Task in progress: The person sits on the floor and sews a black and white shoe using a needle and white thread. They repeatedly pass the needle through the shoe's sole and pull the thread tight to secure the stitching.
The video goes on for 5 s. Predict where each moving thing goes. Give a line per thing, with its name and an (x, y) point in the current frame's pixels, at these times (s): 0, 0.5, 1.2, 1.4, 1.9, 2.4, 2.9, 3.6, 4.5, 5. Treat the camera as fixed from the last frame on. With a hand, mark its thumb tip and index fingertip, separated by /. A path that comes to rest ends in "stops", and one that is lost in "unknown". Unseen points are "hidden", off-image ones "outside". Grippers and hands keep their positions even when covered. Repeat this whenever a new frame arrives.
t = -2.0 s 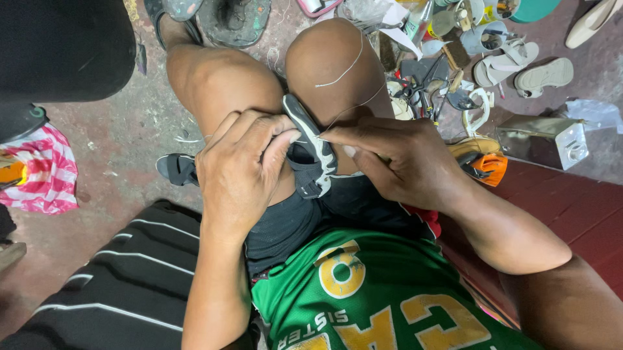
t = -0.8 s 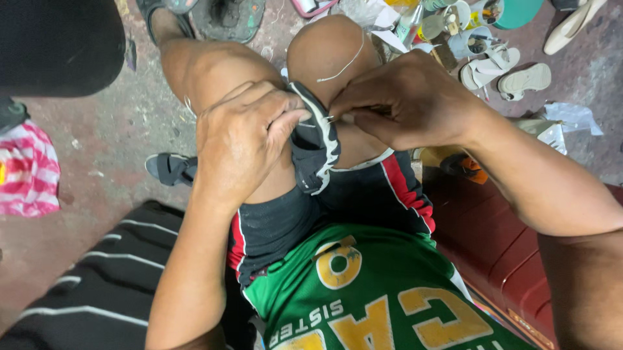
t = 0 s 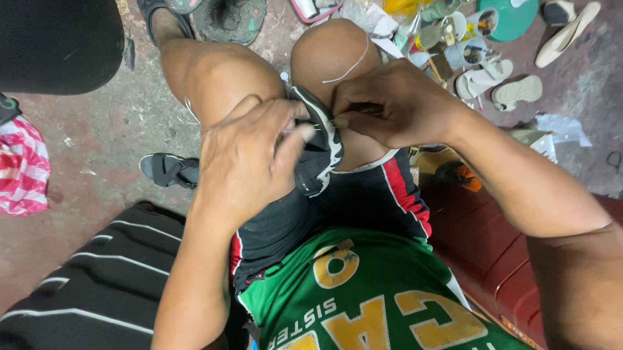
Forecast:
black and white sandal: (316, 144) (319, 136) (319, 136) (319, 136) (319, 136) (332, 147) (323, 149) (316, 136) (307, 134) (305, 131)
wooden-handled stitching awl: (352, 114) (352, 113) (338, 119) (339, 120) (405, 96) (387, 127) (409, 123) hidden (338, 126) (336, 115)
white thread: (350, 66) (291, 131) (312, 126) (316, 128) (331, 122) (355, 133) (344, 133) (339, 91) (303, 127) (260, 128)
left hand: (306, 132)/(298, 117) (266, 120)/(278, 115) (301, 126)/(301, 118) (307, 128)/(305, 121) (289, 123)/(283, 108) (332, 131)/(326, 127) (307, 145)/(319, 91) (348, 156)/(302, 51) (293, 133)/(270, 145) (201, 128)/(178, 122)
right hand: (344, 122)/(341, 116) (349, 116)/(346, 109) (364, 130)/(356, 115) (343, 128)/(357, 113) (381, 108)/(424, 93) (357, 156)/(362, 123) (385, 138)/(387, 131) unknown

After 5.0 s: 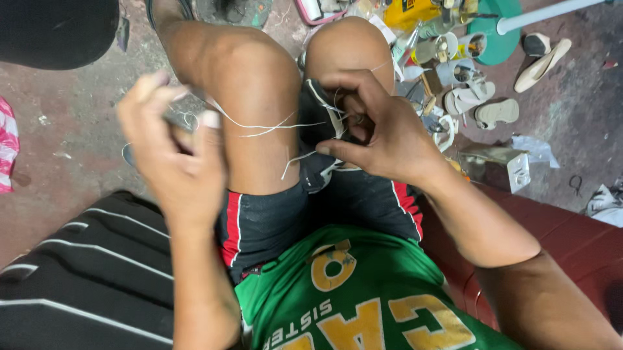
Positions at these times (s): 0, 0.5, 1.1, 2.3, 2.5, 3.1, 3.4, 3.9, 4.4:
black and white sandal: (319, 134) (326, 137) (326, 137) (332, 128) (331, 130) (373, 119) (380, 114) (366, 120) (362, 119)
wooden-handled stitching awl: (352, 122) (362, 126) (413, 104) (355, 95) (367, 78) (406, 79) (427, 90) (473, 106) (396, 136)
white thread: (273, 126) (324, 143) (351, 122) (308, 98) (304, 107) (261, 118) (380, 90) (379, 125) (249, 136)
left hand: (215, 120)/(192, 111) (317, 132)/(294, 140) (322, 136)/(312, 124) (337, 139)/(311, 104) (278, 111)/(265, 101) (388, 154)/(374, 66) (387, 148)/(382, 70) (379, 144)/(370, 85) (379, 145)/(360, 108)
right hand: (324, 150)/(330, 76) (343, 166)/(343, 75) (398, 108)/(400, 123) (324, 113)/(337, 75) (346, 97)/(350, 76) (387, 91)/(385, 70) (428, 77)/(424, 83) (478, 97)/(466, 92) (408, 148)/(399, 128)

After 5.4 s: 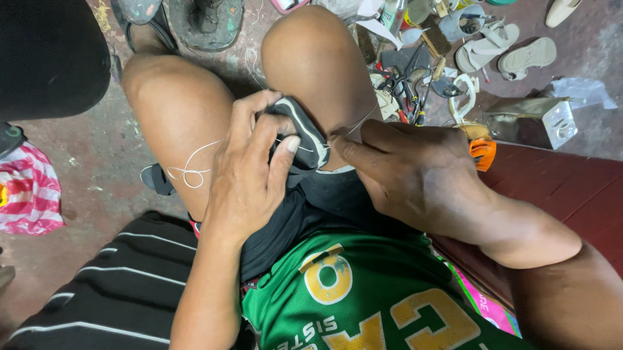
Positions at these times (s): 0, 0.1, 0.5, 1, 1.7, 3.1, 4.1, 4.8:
black and white sandal: (302, 136) (299, 138) (295, 151) (298, 148) (279, 143) (281, 140) (286, 137) (287, 145)
wooden-handled stitching awl: (336, 142) (332, 144) (347, 151) (348, 149) (361, 123) (315, 143) (319, 149) (316, 148)
white thread: (195, 165) (195, 165) (195, 165) (195, 165) (181, 179) (207, 170) (275, 166) (281, 158)
left hand: (294, 141)/(288, 124) (295, 139)/(287, 124) (303, 145)/(285, 131) (304, 143)/(284, 130) (294, 162)/(284, 146) (286, 155)/(282, 149) (299, 167)/(285, 153) (301, 163)/(279, 145)
right hand: (364, 164)/(339, 141) (362, 166)/(339, 146) (358, 149)/(338, 141) (347, 150)/(332, 143) (350, 128)/(344, 125) (343, 151)/(329, 143) (355, 153)/(321, 141) (344, 150)/(326, 144)

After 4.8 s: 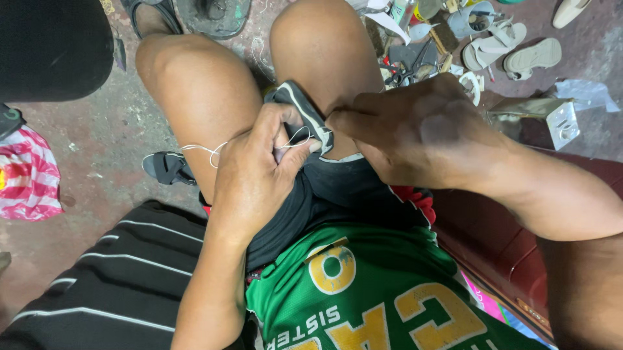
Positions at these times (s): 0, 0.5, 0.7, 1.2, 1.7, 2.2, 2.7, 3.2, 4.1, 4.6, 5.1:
black and white sandal: (302, 121) (299, 120) (295, 120) (295, 121) (295, 121) (295, 121) (295, 121) (295, 121) (295, 121) (297, 123) (298, 137)
wooden-handled stitching awl: (331, 128) (329, 127) (326, 121) (349, 114) (341, 116) (330, 124) (332, 127) (396, 105) (371, 141) hidden hidden
white thread: (290, 142) (289, 143) (288, 140) (259, 142) (278, 139) (302, 131) (310, 135) (299, 145) (306, 146) (304, 147) (315, 152)
left hand: (313, 145)/(291, 124) (313, 142)/(289, 124) (306, 141)/(284, 123) (247, 154)/(230, 134) (231, 131)/(248, 132) (292, 135)/(290, 127) (300, 136)/(297, 129) (261, 139)/(247, 125) (285, 148)/(275, 127) (338, 165)/(288, 83) (345, 175)/(275, 85)
right hand: (360, 130)/(342, 123) (344, 125)/(349, 128) (338, 120)/(348, 123) (354, 117)/(343, 110) (347, 118)/(341, 113) (344, 123)/(337, 119) (338, 133)/(357, 121) (383, 118)/(421, 105) (343, 161)/(347, 138) (326, 150)/(329, 142) (527, 18)/outside

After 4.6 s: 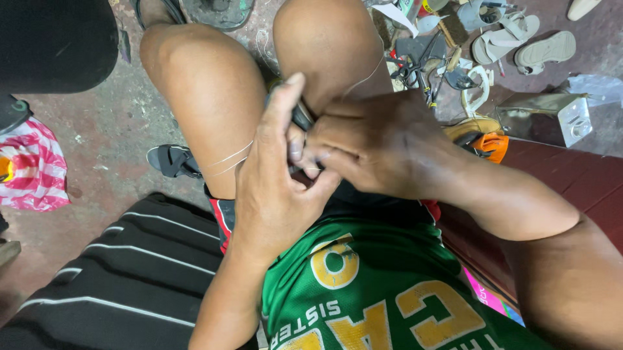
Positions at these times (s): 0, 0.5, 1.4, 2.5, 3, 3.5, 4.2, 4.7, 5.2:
black and white sandal: (300, 122) (302, 136) (293, 130) (304, 138) (303, 127) (303, 127) (303, 127) (303, 134) (306, 139)
wooden-handled stitching awl: hidden hidden (334, 143) hidden (365, 143) (352, 153) hidden hidden (337, 140)
white thread: (307, 146) (318, 151) (272, 119) (285, 136) (293, 150) (313, 155) (302, 155) (292, 140) (305, 152)
left hand: (340, 164)/(293, 81) (347, 174)/(279, 82) (287, 151)/(252, 177) (295, 149)/(285, 148) (257, 160)/(267, 160) (308, 153)/(287, 148) (308, 164)/(290, 155) (310, 156)/(291, 134) (303, 138)/(296, 133)
right hand: (328, 149)/(332, 141) (531, 20)/outside (305, 154)/(296, 107) (329, 138)/(317, 133) (347, 156)/(345, 144) (336, 160)/(351, 163) (301, 157)/(313, 152) (390, 119)/(374, 116) (368, 150)/(335, 132)

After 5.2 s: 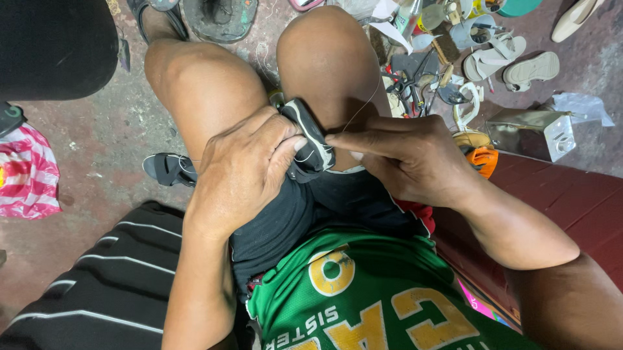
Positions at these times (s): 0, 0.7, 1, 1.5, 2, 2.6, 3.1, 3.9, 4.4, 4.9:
black and white sandal: (308, 139) (301, 148) (303, 151) (310, 151) (309, 155) (306, 157) (304, 143) (310, 141) stops
wooden-handled stitching awl: (336, 144) (334, 143) (333, 142) (341, 144) (343, 147) (336, 143) (382, 117) (369, 126) (347, 132) (345, 138)
white thread: (355, 112) (355, 112) (355, 112) (355, 112) (355, 112) (355, 112) (230, 158) (298, 152) (258, 136) (261, 138)
left hand: (304, 141)/(297, 136) (302, 135)/(290, 134) (301, 135)/(293, 134) (304, 137)/(297, 131) (305, 140)/(299, 134) (303, 137)/(300, 129) (153, 141)/(157, 143) (283, 137)/(293, 135) (309, 145)/(305, 136) (315, 150)/(310, 145)
right hand: (366, 153)/(334, 135) (369, 155)/(337, 134) (357, 145)/(333, 134) (352, 144)/(336, 139) (350, 146)/(335, 142) (334, 146)/(337, 145) (366, 122)/(362, 123) (351, 133)/(348, 129) (353, 135)/(344, 128) (342, 147)/(372, 138)

